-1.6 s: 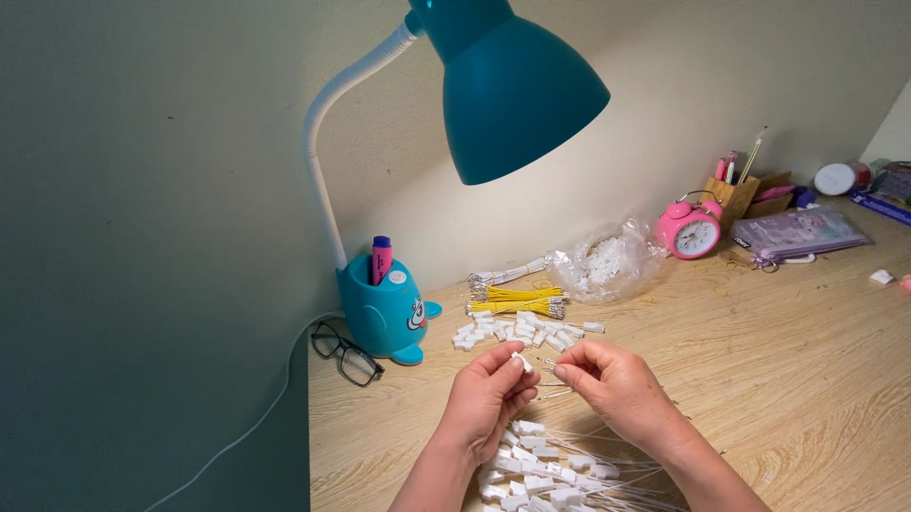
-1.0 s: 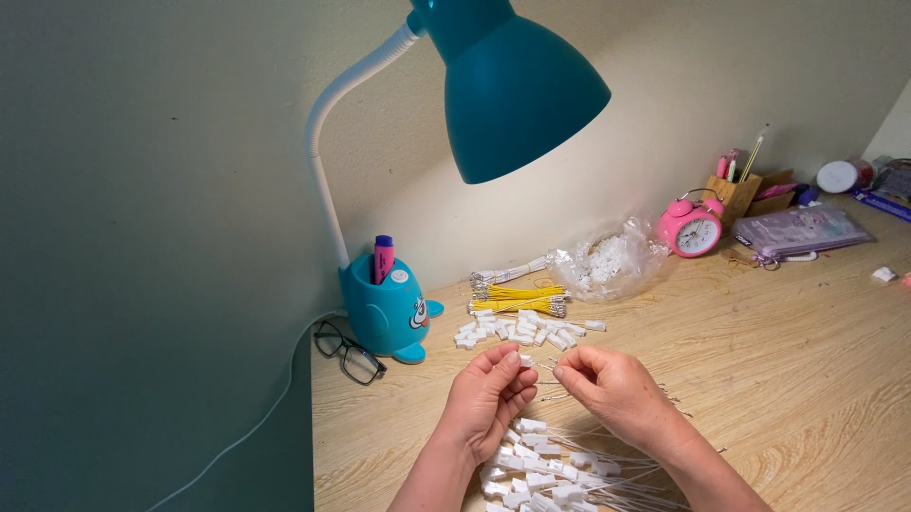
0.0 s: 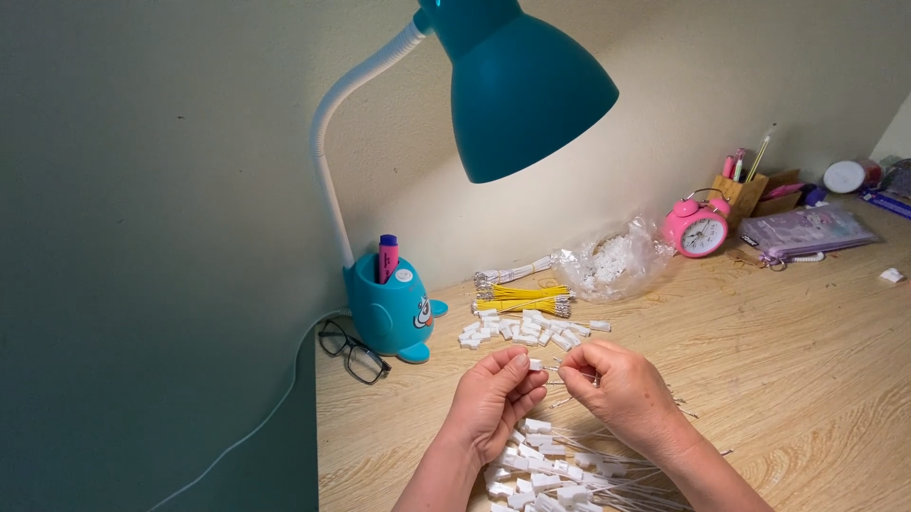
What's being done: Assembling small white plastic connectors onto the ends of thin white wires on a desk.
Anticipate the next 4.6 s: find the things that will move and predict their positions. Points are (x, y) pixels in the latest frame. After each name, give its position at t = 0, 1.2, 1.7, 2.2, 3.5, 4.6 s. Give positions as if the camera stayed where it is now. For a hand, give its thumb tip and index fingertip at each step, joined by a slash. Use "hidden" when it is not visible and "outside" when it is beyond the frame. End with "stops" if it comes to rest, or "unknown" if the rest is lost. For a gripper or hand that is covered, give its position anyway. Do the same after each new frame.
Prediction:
white plastic connector: (534, 364) (542, 365) (542, 365) (542, 364) (531, 336) hidden
thin white wire: (555, 370) (558, 369) (557, 369) (555, 369) (544, 342) hidden
left hand: (526, 356)/(524, 352) (533, 359)/(535, 351) (534, 358)/(535, 352) (534, 357)/(535, 351) (524, 336)/(523, 326) (522, 333)/(524, 329)
right hand: (565, 373)/(573, 383) (566, 371)/(572, 383) (565, 372)/(568, 382) (565, 372)/(566, 382) (553, 344)/(552, 352) (560, 331)/(559, 339)

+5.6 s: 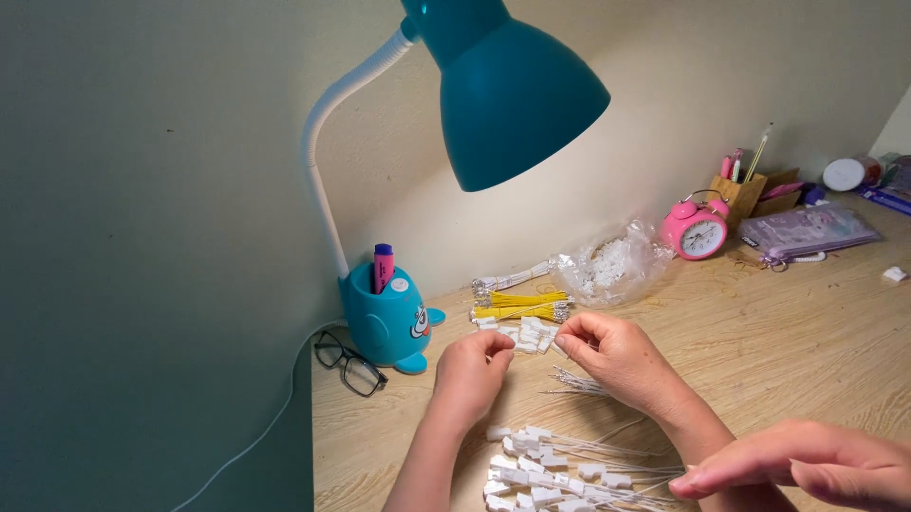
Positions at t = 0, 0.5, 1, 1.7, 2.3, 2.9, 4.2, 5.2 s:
left hand: (508, 354)/(514, 346) (540, 340)/(539, 344) (548, 339)/(538, 344) (536, 327)/(535, 300) (524, 314)/(527, 317) (526, 309)/(529, 319) (533, 313)/(535, 316) (539, 324)/(536, 319)

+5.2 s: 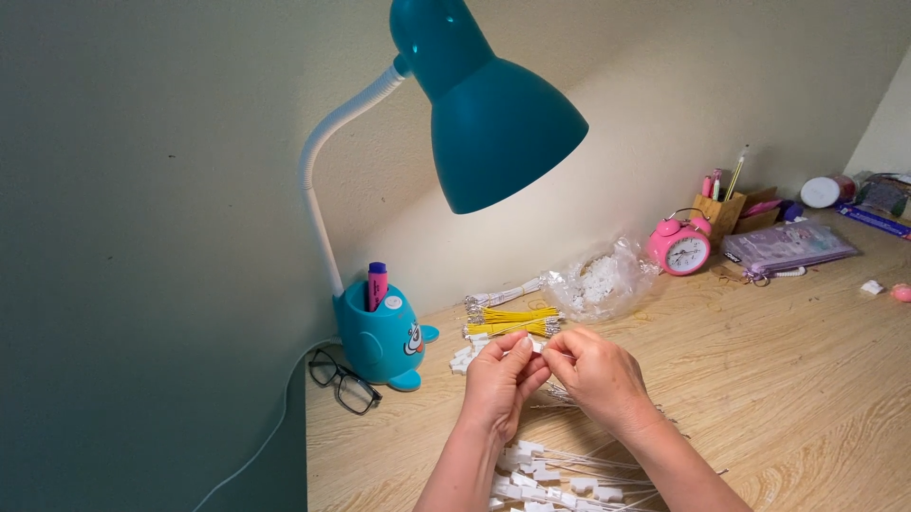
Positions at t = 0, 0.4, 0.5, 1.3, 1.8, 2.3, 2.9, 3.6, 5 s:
white plastic connector: (537, 346) (519, 368) (523, 389) hidden hidden hidden hidden hidden hidden
thin white wire: (545, 350) (537, 393) (543, 414) hidden hidden hidden hidden hidden hidden
thin white wire: hidden hidden hidden hidden (569, 345) (543, 325) (550, 323) (541, 331) (550, 331)
left hand: (529, 339)/(526, 335) (519, 357)/(517, 347) (528, 382)/(524, 370) (507, 366)/(509, 352) (524, 362)/(511, 370) (532, 374)/(522, 379) (534, 369)/(529, 374) (504, 328)/(498, 325) (516, 333)/(511, 321)
right hand: (550, 352)/(553, 363) (572, 382)/(575, 386) (571, 392)/(574, 394) (575, 376)/(586, 389) (578, 348)/(577, 354) (552, 324)/(551, 331) (555, 327)/(555, 335) (548, 333)/(548, 342) (561, 331)/(560, 333)

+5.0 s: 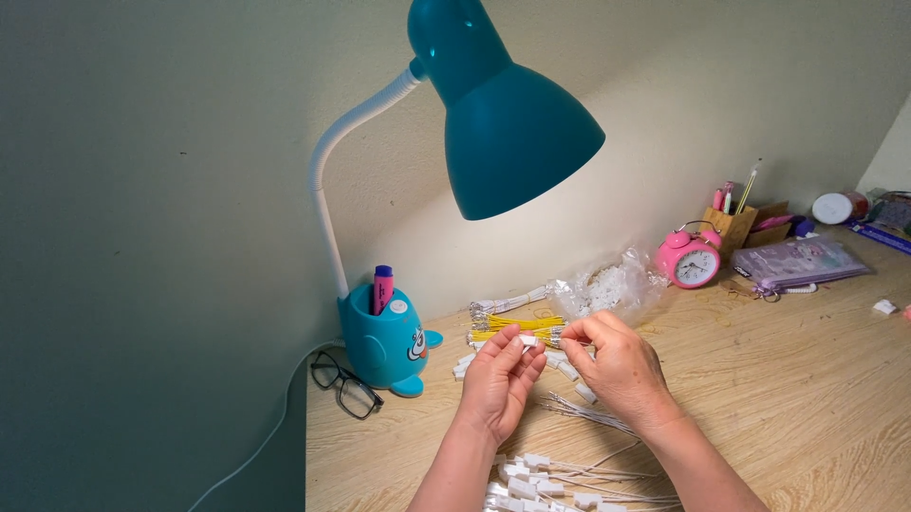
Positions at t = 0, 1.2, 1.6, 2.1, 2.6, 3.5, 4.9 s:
white plastic connector: (528, 340) (528, 340) (532, 344) (534, 342) (537, 346) (527, 370) hidden
thin white wire: (557, 340) (554, 343) (553, 347) (555, 345) (553, 349) (548, 393) hidden
left hand: (521, 341)/(516, 328) (521, 342)/(516, 327) (527, 344)/(522, 330) (526, 343)/(521, 330) (529, 345)/(525, 334) (522, 363)/(526, 350) (529, 368)/(528, 367)
right hand: (567, 340)/(566, 343) (566, 345)/(565, 350) (564, 345)/(567, 354) (566, 344)/(568, 354) (560, 349)/(566, 359) (559, 359)/(569, 377) (579, 366)/(580, 376)

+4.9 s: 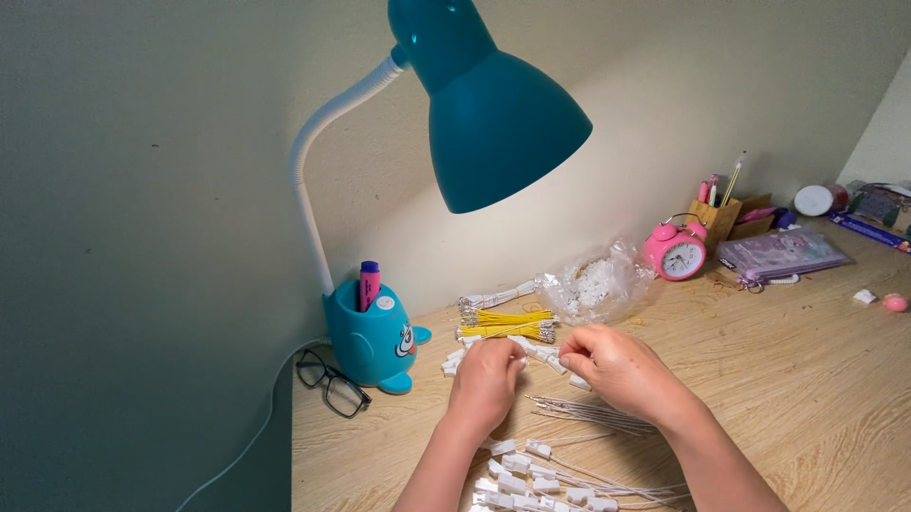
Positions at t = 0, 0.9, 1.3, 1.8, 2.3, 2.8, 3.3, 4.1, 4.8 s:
thin white wire: (559, 356) (556, 345) (555, 346) (555, 348) (553, 350) (552, 347) (553, 349) (550, 351) (543, 346)
left hand: (519, 361)/(519, 361) (534, 351)/(542, 340) (533, 351)/(542, 339) (532, 352)/(542, 341) (528, 347)/(538, 339) (526, 345)/(531, 334) (527, 349)/(534, 338) (529, 351)/(531, 339) (523, 342)/(525, 336)
right hand: (569, 359)/(570, 368) (572, 347)/(569, 351) (569, 350)/(569, 356) (567, 349)/(569, 359) (565, 350)/(566, 358) (564, 351)/(565, 360) (567, 351)/(567, 361) (559, 352)/(562, 363) (549, 346)/(556, 353)

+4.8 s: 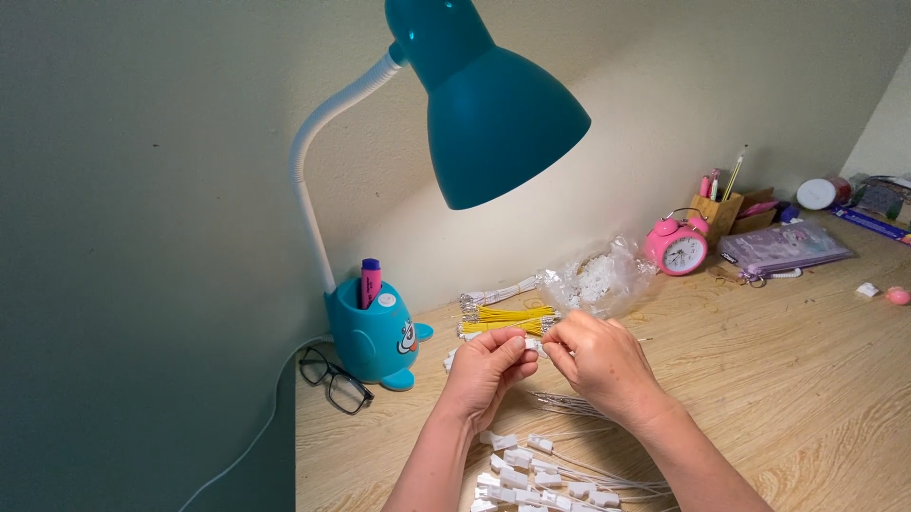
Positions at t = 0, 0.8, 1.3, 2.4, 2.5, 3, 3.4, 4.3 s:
white plastic connector: (531, 343) (532, 343) (525, 363) hidden hidden hidden hidden hidden
thin white wire: (542, 343) (542, 343) (549, 369) hidden hidden hidden hidden hidden
white plastic connector: hidden hidden hidden hidden hidden (543, 353) (539, 361) (517, 333)
thin white wire: hidden hidden hidden (574, 333) (576, 346) (554, 341) (547, 345) (538, 340)
left hand: (522, 339)/(524, 333) (525, 340)/(527, 336) (524, 355)/(525, 349) (509, 361)/(516, 354) (512, 364)/(520, 358) (524, 343)/(537, 345) (537, 350)/(551, 360) (512, 328)/(506, 321)
right hand: (548, 343)/(556, 350) (546, 341)/(551, 345) (566, 348)/(567, 365) (577, 341)/(584, 346) (578, 352)/(581, 349) (550, 361)/(557, 360) (543, 359)/(542, 356) (549, 344)/(550, 347)

